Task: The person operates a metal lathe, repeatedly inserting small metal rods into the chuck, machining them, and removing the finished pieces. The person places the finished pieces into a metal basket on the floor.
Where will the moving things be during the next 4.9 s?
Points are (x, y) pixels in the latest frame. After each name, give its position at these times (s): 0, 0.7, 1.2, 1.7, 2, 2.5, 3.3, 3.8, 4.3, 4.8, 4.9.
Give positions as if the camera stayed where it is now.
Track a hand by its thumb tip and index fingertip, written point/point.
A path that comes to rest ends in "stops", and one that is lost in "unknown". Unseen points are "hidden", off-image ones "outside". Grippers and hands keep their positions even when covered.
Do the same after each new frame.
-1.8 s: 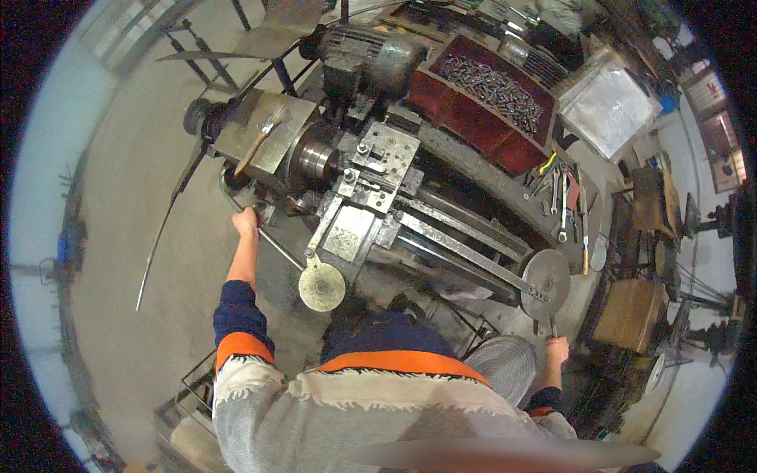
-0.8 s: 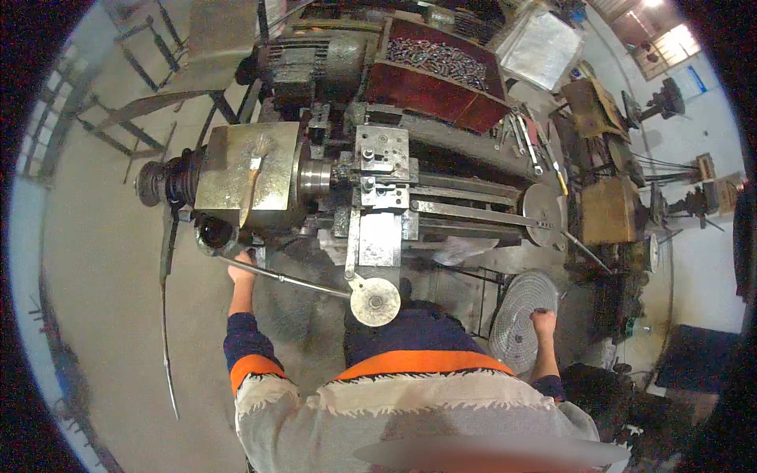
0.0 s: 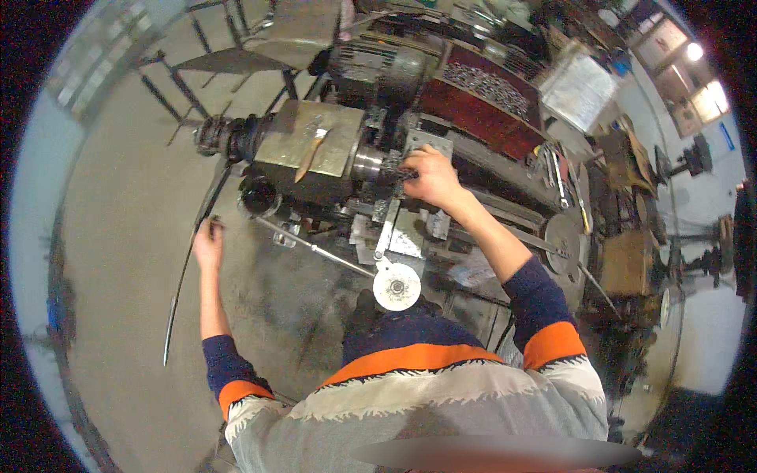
long metal collet lever: (187, 260) (232, 305) (295, 290) (295, 290) (295, 290) (295, 290) (295, 290) (295, 290) (295, 290) (295, 290) (213, 324)
small metal rod piece: (381, 176) (378, 173) (457, 231) (478, 180) hidden hidden hidden hidden hidden hidden hidden
small metal rod piece: hidden hidden hidden hidden hidden hidden (509, 361) (462, 255) (410, 221) (377, 169) (374, 169)
left hand: (217, 231)/(214, 226) (249, 310)/(232, 302) (487, 243)/(491, 228) (451, 237)/(451, 228) (412, 235)/(411, 227) (442, 232)/(439, 227) (461, 249)/(460, 242) (462, 261)/(455, 259) (380, 237)/(375, 227) (213, 310)/(203, 305) (225, 314)/(212, 309)
right hand: (413, 182)/(409, 168) (412, 198)/(399, 187) (506, 266)/(492, 245) (519, 200)/(509, 186) (485, 191)/(479, 169) (498, 351)/(502, 349) (502, 368)/(505, 367) (453, 288)/(455, 273) (423, 227)/(417, 220) (386, 178)/(382, 172) (384, 177)/(384, 169)

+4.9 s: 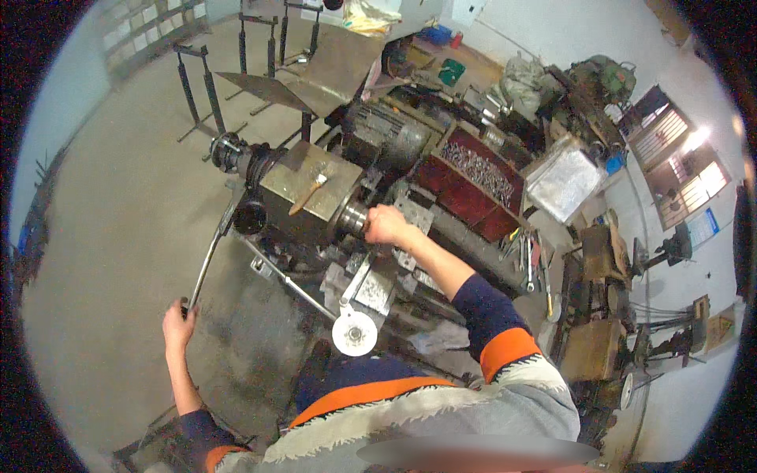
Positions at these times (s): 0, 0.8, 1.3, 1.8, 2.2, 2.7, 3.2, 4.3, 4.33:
steel lever with brass-coloured disc: (296, 287) (296, 287) (296, 287) (296, 287) (308, 298) (305, 296) (306, 297) (294, 325) (294, 327)
steel feed lever with grey disc: (558, 373) (558, 373) (558, 373) (552, 370) (532, 383) (517, 381) (532, 372) (548, 375) (550, 373)
long metal collet lever: (194, 298) (172, 227) (172, 239) (172, 248) stops
left hand: (194, 309)/(183, 300) (178, 246)/(177, 239) (256, 264)/(254, 259) (241, 258)/(242, 263) (261, 250)/(259, 250) (260, 252)/(259, 250) (254, 260)/(253, 260) (229, 311)/(230, 314) (228, 316)/(230, 319)
right hand: (374, 234)/(375, 228) (382, 244)/(377, 233) (459, 320)/(463, 309) (532, 366)/(541, 359) (522, 379)/(526, 380) (509, 384)/(514, 385) (528, 374)/(533, 377) (538, 369)/(542, 371) (540, 366)/(544, 368)

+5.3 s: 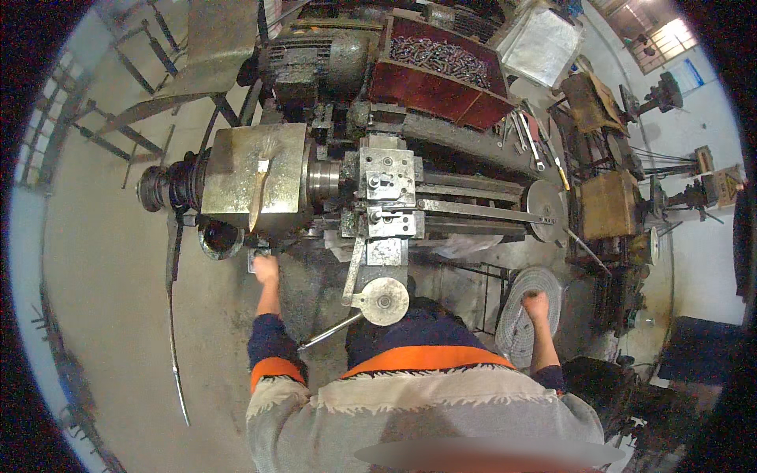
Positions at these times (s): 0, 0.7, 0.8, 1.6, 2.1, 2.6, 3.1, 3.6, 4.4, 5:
steel lever with brass-coloured disc: (331, 331) (331, 331) (331, 331) (331, 331) (331, 331) (331, 331) (331, 331) (331, 331) (310, 349) (301, 334)
steel feed lever with grey disc: (589, 251) (589, 251) (589, 251) (589, 251) (589, 251) (589, 251) (589, 251) (589, 251) (576, 240) (555, 256)
long metal collet lever: (170, 319) (170, 319) (180, 338) (224, 376) (224, 376) (212, 358) (159, 328) (167, 328) stops
small metal rod piece: (345, 180) (348, 174) (337, 175) (348, 248) (358, 211) (337, 175) (347, 175) (341, 180) stops
left hand: (264, 260)/(257, 262) (158, 335)/(153, 334) (178, 353)/(179, 358) (331, 247)/(343, 242) (315, 238)/(314, 243) (213, 353)/(204, 355) (161, 337)/(159, 335) (255, 268)/(249, 268) (240, 344)/(240, 346) (228, 348)/(227, 347)
right hand: (527, 291)/(529, 289) (350, 181)/(344, 171) (344, 181)/(340, 175) (373, 258)/(352, 257) (368, 215)/(357, 206) (344, 181)/(340, 174) (354, 182)/(350, 176) (444, 197)/(436, 182) (568, 238)/(570, 235) (550, 260)/(554, 259)

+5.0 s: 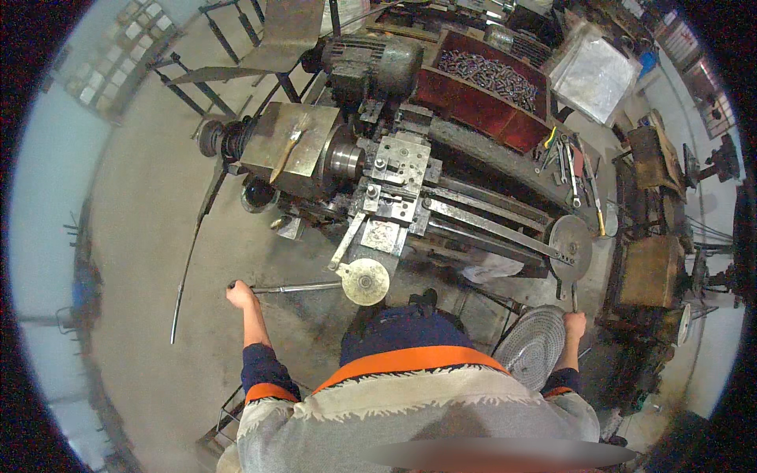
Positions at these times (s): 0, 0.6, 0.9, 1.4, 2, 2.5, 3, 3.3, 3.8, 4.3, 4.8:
steel lever with brass-coloured disc: (293, 287) (293, 285) (304, 279) (315, 249) (316, 256) (309, 244) (302, 244) stops
steel feed lever with grey disc: (575, 310) (573, 306) (593, 305) (577, 309) (600, 305) (612, 291) stops
long metal collet lever: (189, 251) (189, 251) (189, 251) (189, 251) (189, 251) (189, 251) (189, 251) (189, 251) (197, 230) (225, 267) (221, 267)
steel lathe tool slide: (395, 188) (394, 185) (392, 187) (400, 174) (397, 178) (404, 174) stops
small metal rod piece: (360, 161) (360, 161) (360, 161) (360, 161) (360, 161) (360, 161) (360, 161) (360, 161) (367, 165) (356, 162) (410, 215)
left hand: (236, 287)/(236, 287) (233, 277)/(235, 275) (249, 264)/(253, 265) (270, 214)/(269, 214) (274, 223)/(271, 226) (260, 220)/(264, 221) (287, 229)/(280, 233) (291, 232)/(285, 229) (207, 218)/(204, 211) (233, 280)/(218, 282) (377, 229)/(383, 212)
right hand: (570, 315)/(575, 315) (567, 311)/(572, 314) (585, 300)/(591, 302) (570, 314)/(574, 317) (590, 300)/(595, 298) (586, 297)/(600, 283) (530, 345)/(535, 342) (533, 310)/(538, 304) (379, 179)/(378, 167) (362, 177)/(367, 166) (434, 253)/(417, 227)

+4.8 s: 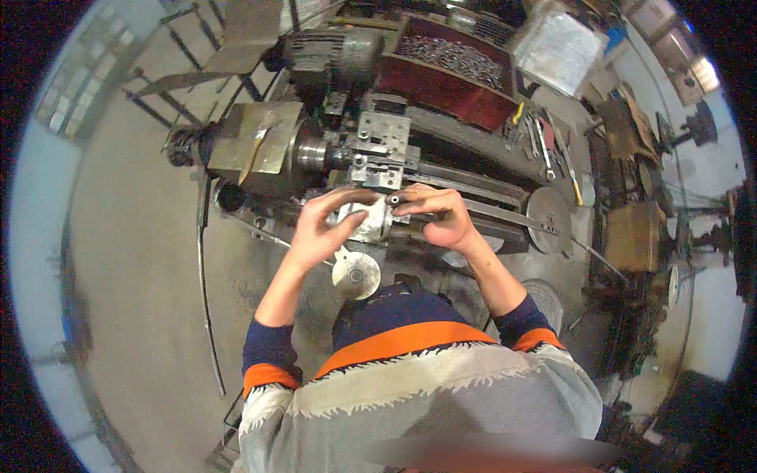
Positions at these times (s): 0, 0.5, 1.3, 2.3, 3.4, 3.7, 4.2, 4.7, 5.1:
steel lever with brass-coloured disc: (270, 236) (270, 236) (270, 236) (270, 236) (270, 236) (270, 236) (270, 236) (270, 236) (288, 243)
long metal collet lever: (203, 290) (203, 290) (203, 290) (203, 290) (199, 291) (162, 265) (171, 260) stops
small metal rod piece: (394, 200) (451, 186) hidden hidden hidden hidden hidden hidden hidden
small metal rod piece: hidden hidden (504, 328) (422, 234) (340, 151) (349, 154) (332, 155) stops
left hand: (361, 218)/(365, 200) (399, 216)/(403, 204) (367, 225)/(368, 219) (425, 241)/(419, 238) (215, 296)/(205, 289) (163, 278)/(163, 276) (251, 234)/(246, 233) (241, 234)/(239, 229) (250, 231)/(254, 233)
right hand: (422, 235)/(401, 211) (467, 199)/(455, 188) (488, 328)/(493, 326) (432, 268)/(427, 251) (347, 163)/(351, 154) (355, 164)/(353, 157) (388, 178)/(377, 161) (526, 230)/(524, 219) (585, 259)/(591, 243)

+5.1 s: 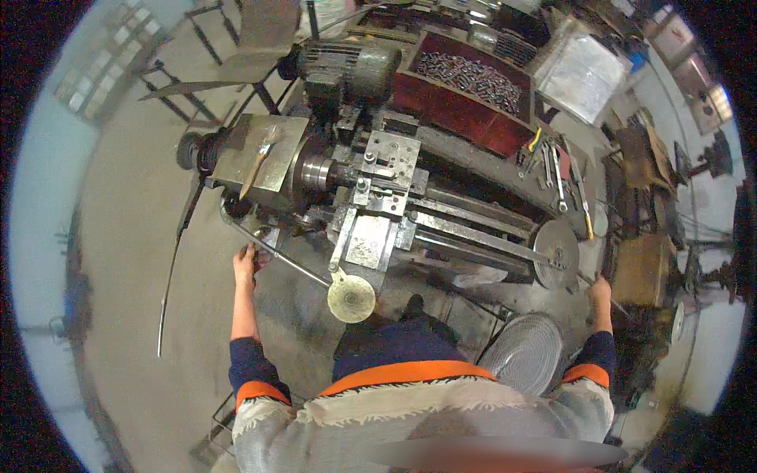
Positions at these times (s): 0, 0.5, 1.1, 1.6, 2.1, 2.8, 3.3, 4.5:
steel lever with brass-coloured disc: (287, 260) (295, 267) (294, 271) (288, 286) (286, 301) (284, 308) stops
steel feed lever with grey disc: (602, 292) (573, 325) (557, 315) (586, 314) (565, 317) (603, 297) (603, 303) hidden
long metal collet lever: (173, 260) (173, 260) (173, 260) (173, 260) (173, 260) (173, 260) (173, 260) (189, 280)
left hand: (253, 243)/(257, 245) (254, 231)/(256, 233) (254, 233)/(255, 231) (248, 273)/(249, 273) (240, 296)/(242, 294) (245, 309)/(248, 317) (255, 245)/(249, 240) (184, 297)/(185, 304)
right hand: (592, 291)/(599, 275) (566, 323)/(571, 324) (553, 328)/(559, 330) (578, 311)/(585, 313) (560, 324)/(564, 327) (593, 293)/(600, 289) (537, 344)/(547, 340) (347, 174)/(349, 167)

